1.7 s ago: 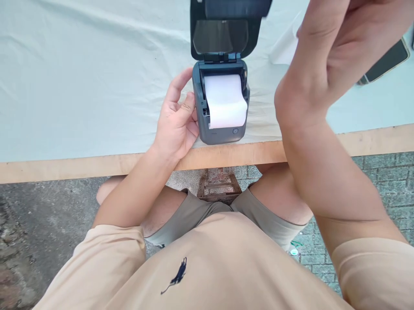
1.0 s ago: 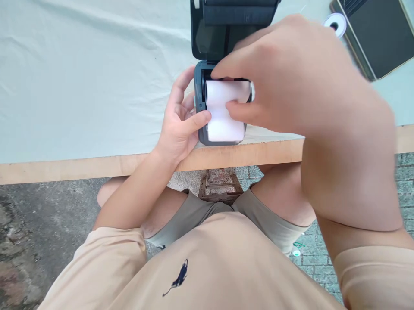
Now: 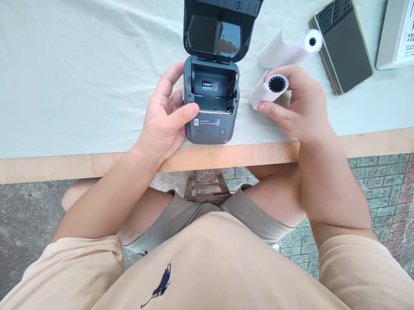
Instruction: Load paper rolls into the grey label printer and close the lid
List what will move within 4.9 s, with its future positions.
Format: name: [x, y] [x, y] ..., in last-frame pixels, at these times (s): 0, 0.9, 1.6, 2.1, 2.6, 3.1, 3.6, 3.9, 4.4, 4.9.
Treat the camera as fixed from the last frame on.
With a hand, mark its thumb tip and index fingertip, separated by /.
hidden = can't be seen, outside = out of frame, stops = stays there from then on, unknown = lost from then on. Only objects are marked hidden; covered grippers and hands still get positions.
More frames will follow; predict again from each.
grey label printer: [211, 101] [212, 101] [211, 103] [211, 102] [214, 104] [212, 105] [215, 106] [215, 101] [213, 109] [213, 111]
thick paper roll with narrow core: [299, 46] [367, 107] [214, 90] [215, 125] [215, 125] [215, 125] [215, 125] [215, 125] [215, 105] [217, 108]
left hand: [197, 117]/[190, 62] [198, 118]/[189, 65] [197, 118]/[189, 65] [203, 120]/[187, 65] [200, 120]/[188, 66] [188, 95]/[188, 71] [186, 95]/[183, 66] [185, 92]/[181, 65] [189, 94]/[187, 73] [191, 93]/[192, 74]
right hand: [252, 108]/[258, 91] [331, 79]/[271, 55] [211, 112]/[217, 114] [242, 2]/outside [209, 89]/[205, 63] [209, 96]/[201, 67] [216, 115]/[200, 75] unknown

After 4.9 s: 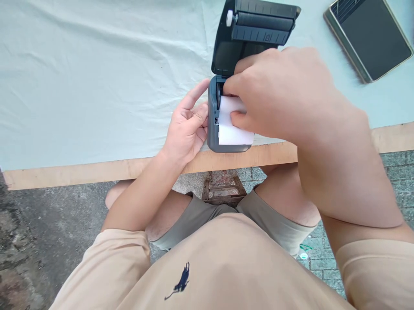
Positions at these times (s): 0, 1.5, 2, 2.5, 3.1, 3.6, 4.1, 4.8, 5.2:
grey label printer: [229, 114] [230, 108] [230, 108] [229, 109] [228, 110] [228, 108] stops
thin paper roll with wide black core: [286, 91] [286, 91] [272, 89] [267, 87] [238, 101] [230, 103] [233, 129] stops
thick paper roll with narrow core: [233, 110] [323, 52] stops
left hand: [209, 99]/[208, 82] [213, 102]/[206, 78] [211, 104]/[207, 77] [212, 105]/[208, 79] [212, 105]/[210, 79] [224, 121]/[211, 75] [227, 129]/[210, 74] [227, 132]/[207, 73] [203, 94]/[206, 80]
right hand: [245, 106]/[248, 107] [313, 87]/[326, 79] [271, 103]/[284, 85] [250, 98]/[254, 78] [238, 105]/[233, 104] [228, 139]/[219, 119] [283, 76]/[276, 9] [228, 110]/[233, 76] [227, 108]/[228, 76]

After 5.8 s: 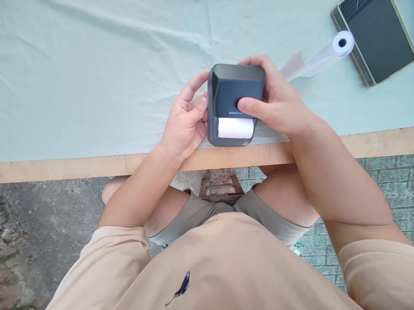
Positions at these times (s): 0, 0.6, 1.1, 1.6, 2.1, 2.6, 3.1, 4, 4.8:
thin paper roll with wide black core: [235, 128] [235, 128] [235, 100] [242, 93] [304, 81] [287, 96] stops
thick paper roll with narrow core: [330, 53] [330, 53] [330, 53] [330, 53] [330, 53] [330, 53] [325, 49] [241, 82] [243, 86]
right hand: [235, 105]/[236, 73] [239, 117]/[245, 45] [245, 99]/[239, 93] [249, 100]/[246, 94] [287, 96]/[311, 79] [391, 41]/outside [315, 68]/[347, 47] [258, 82]/[244, 80] [246, 92]/[235, 83]

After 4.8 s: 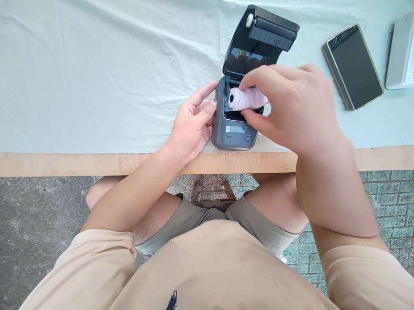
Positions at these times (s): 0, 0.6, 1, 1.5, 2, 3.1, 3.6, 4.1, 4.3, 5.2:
thick paper roll with narrow core: [246, 98] [247, 96] [240, 108] [241, 106] [241, 106] [241, 106] [241, 106] [239, 119] [241, 118] [318, 69]
left hand: [214, 99]/[216, 83] [216, 98]/[217, 83] [215, 99]/[217, 84] [235, 128]/[221, 83] [234, 131]/[219, 83] [219, 97]/[216, 85] stops
right hand: [250, 104]/[240, 95] [255, 92]/[243, 86] [234, 135]/[241, 130] [289, 94]/[286, 62] [253, 100]/[250, 92] [244, 125]/[249, 92] [269, 99]/[263, 110] [255, 108]/[247, 113] [257, 106]/[242, 101] [279, 115]/[274, 107]

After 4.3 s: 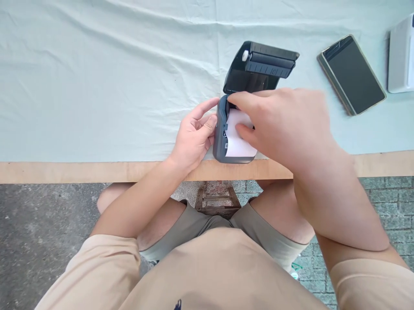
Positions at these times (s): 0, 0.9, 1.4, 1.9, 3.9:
thin paper roll with wide black core: [277, 123] [277, 123] [277, 123] [287, 116] [236, 145]
thick paper roll with narrow core: [239, 126] [308, 80] [316, 86] [312, 84] hidden
left hand: [219, 108]/[220, 100] [220, 107]/[220, 100] [219, 107]/[221, 97] [220, 106]/[218, 98] [227, 144]/[219, 95]
right hand: [254, 115]/[241, 110] [275, 123]/[271, 116] [306, 91]/[308, 77] [283, 127]/[289, 109] unknown

